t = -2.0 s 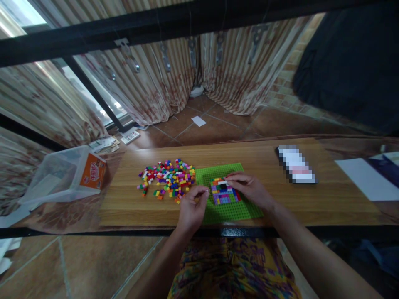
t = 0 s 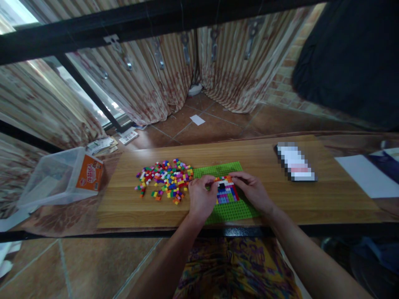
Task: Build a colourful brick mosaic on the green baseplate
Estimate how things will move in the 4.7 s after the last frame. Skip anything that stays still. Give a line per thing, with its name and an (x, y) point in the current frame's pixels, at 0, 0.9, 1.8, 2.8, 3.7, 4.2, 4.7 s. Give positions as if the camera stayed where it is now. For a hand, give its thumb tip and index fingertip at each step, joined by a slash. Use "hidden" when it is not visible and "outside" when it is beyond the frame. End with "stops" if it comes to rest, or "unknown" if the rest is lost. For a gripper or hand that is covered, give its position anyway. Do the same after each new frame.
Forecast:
small white brick: hidden hidden hidden (186, 197) (196, 199) stops
small white brick: hidden hidden hidden (194, 196) (230, 185) stops
small orange brick: hidden hidden hidden (190, 196) (200, 200) stops
yellow and purple brick piece: hidden hidden hidden (192, 207) (201, 209) stops
left hand: (215, 183)/(217, 182) (172, 184)/(174, 179) (145, 181)/(144, 181) (193, 200)/(193, 201) (202, 203)/(202, 209) stops
right hand: (232, 179)/(228, 175) (229, 187)/(225, 183) (230, 187)/(228, 183) (194, 198)/(193, 202) (232, 185)/(227, 186) (231, 184)/(228, 182) (232, 184)/(230, 186)

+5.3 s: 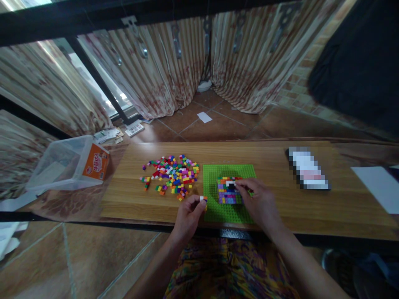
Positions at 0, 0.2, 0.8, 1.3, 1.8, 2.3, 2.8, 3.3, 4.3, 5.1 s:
small white brick: (201, 199) (202, 198) (202, 198) (202, 198) (205, 198) (215, 202) (197, 202) (173, 197) (182, 196) (196, 198)
small orange brick: (205, 199) (205, 199) (205, 199) (206, 199) (209, 200) (220, 203) (209, 204) (191, 190) hidden hidden
yellow and purple brick piece: (206, 208) (206, 208) (205, 208) (206, 208) (209, 209) (220, 215) (202, 214) (177, 201) (189, 191) hidden
left hand: (208, 202)/(207, 205) (208, 202)/(207, 205) (208, 202)/(207, 205) (209, 202)/(208, 205) (210, 204)/(211, 205) (222, 209)/(223, 210) (201, 207)/(202, 209) (178, 201)/(178, 198) (185, 203)/(185, 199) (200, 205)/(198, 196)
right hand: (237, 186)/(234, 186) (238, 185)/(234, 185) (238, 182)/(235, 181) (237, 182)/(236, 181) (239, 184)/(236, 183) (220, 205)/(218, 208) (208, 205)/(207, 209) (194, 192)/(190, 191) (191, 193)/(187, 188) (201, 202)/(195, 200)

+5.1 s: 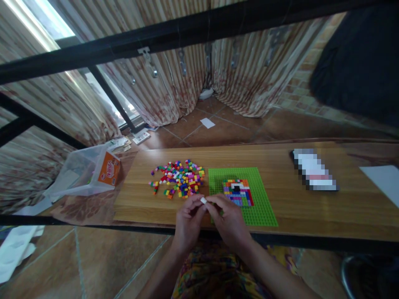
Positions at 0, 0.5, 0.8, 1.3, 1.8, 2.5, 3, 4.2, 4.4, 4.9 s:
small white brick: (203, 200) (239, 196) (236, 192) stops
small white brick: hidden hidden hidden hidden hidden hidden hidden hidden (223, 208) (244, 211)
small white brick: hidden hidden hidden hidden hidden hidden hidden hidden (220, 206) (236, 207)
left hand: (208, 206)/(206, 199) (225, 202)/(228, 197) (234, 194)/(237, 191) (235, 192)/(236, 192) (235, 193)/(236, 195) (167, 197)/(170, 194) (161, 185)/(161, 183) (174, 183)/(175, 185) (224, 207)/(221, 208) (240, 209)/(239, 209)
right hand: (208, 204)/(203, 202) (246, 200)/(239, 197) (243, 192)/(236, 191) (245, 190)/(242, 190) (244, 189)/(242, 192) (269, 196)/(269, 196) (267, 197)/(266, 197) (266, 196)/(264, 196) (243, 215)/(238, 206) (244, 215)/(239, 209)

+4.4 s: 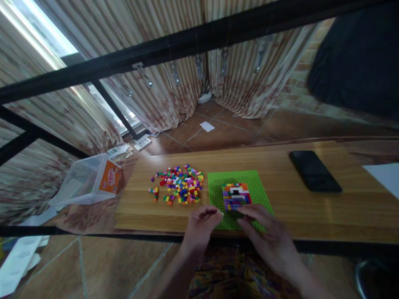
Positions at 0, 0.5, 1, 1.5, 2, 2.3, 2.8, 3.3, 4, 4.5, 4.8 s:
small white brick: (221, 214) (241, 217) (253, 203) (241, 192) stops
small white brick: (219, 212) (234, 213) (218, 208) (211, 212) (212, 212) (212, 212) (213, 211) (212, 212) (213, 210) (221, 197) (224, 192)
left hand: (223, 213)/(220, 214) (238, 215)/(237, 215) (221, 211)/(221, 210) (212, 215)/(214, 213) (211, 214)/(215, 211) (212, 214)/(216, 211) (213, 214)/(216, 211) (212, 214)/(216, 211) (212, 213)/(216, 210) (220, 199)/(224, 197) (222, 195)/(226, 193)
right hand: (242, 221)/(236, 212) (242, 221)/(237, 215) (257, 206)/(248, 199) (245, 192)/(242, 192) (243, 192)/(240, 194) (243, 192)/(240, 196) (242, 192)/(240, 198) (245, 189)/(241, 190) (242, 190)/(240, 189) (248, 192)/(245, 191) (263, 194)/(260, 193)

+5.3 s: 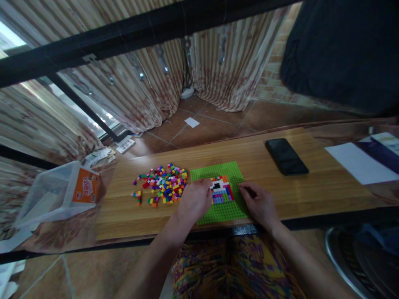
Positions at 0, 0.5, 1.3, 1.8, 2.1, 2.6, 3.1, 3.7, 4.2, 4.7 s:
left hand: (209, 190)/(211, 191) (213, 187)/(216, 192) (211, 187)/(216, 189) (210, 186)/(214, 189) (210, 187)/(213, 188) (209, 188)/(214, 188) (164, 188)/(168, 186) (156, 186)/(161, 178) (156, 184)/(160, 177) (164, 187)/(162, 180)

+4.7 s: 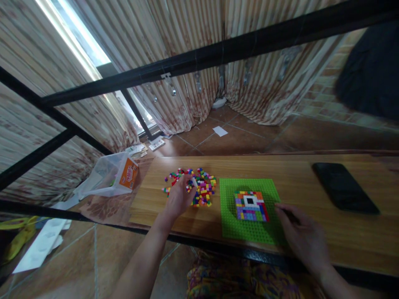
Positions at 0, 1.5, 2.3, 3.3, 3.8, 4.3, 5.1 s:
long white brick: (194, 182) (222, 206) (217, 209) (210, 219) (221, 227) (264, 227) (284, 216)
pink and blue brick piece: (190, 185) (220, 212) hidden (196, 212) hidden hidden hidden
left hand: (194, 187)/(194, 181) (220, 211)/(225, 204) (213, 204)/(215, 212) (190, 197)/(194, 208) unknown
right hand: (277, 210)/(275, 207) (223, 209)/(219, 208) (217, 210)/(213, 210) (210, 213)/(210, 225) (221, 223)/(222, 236) (263, 226)/(261, 225) (284, 217)/(285, 215)

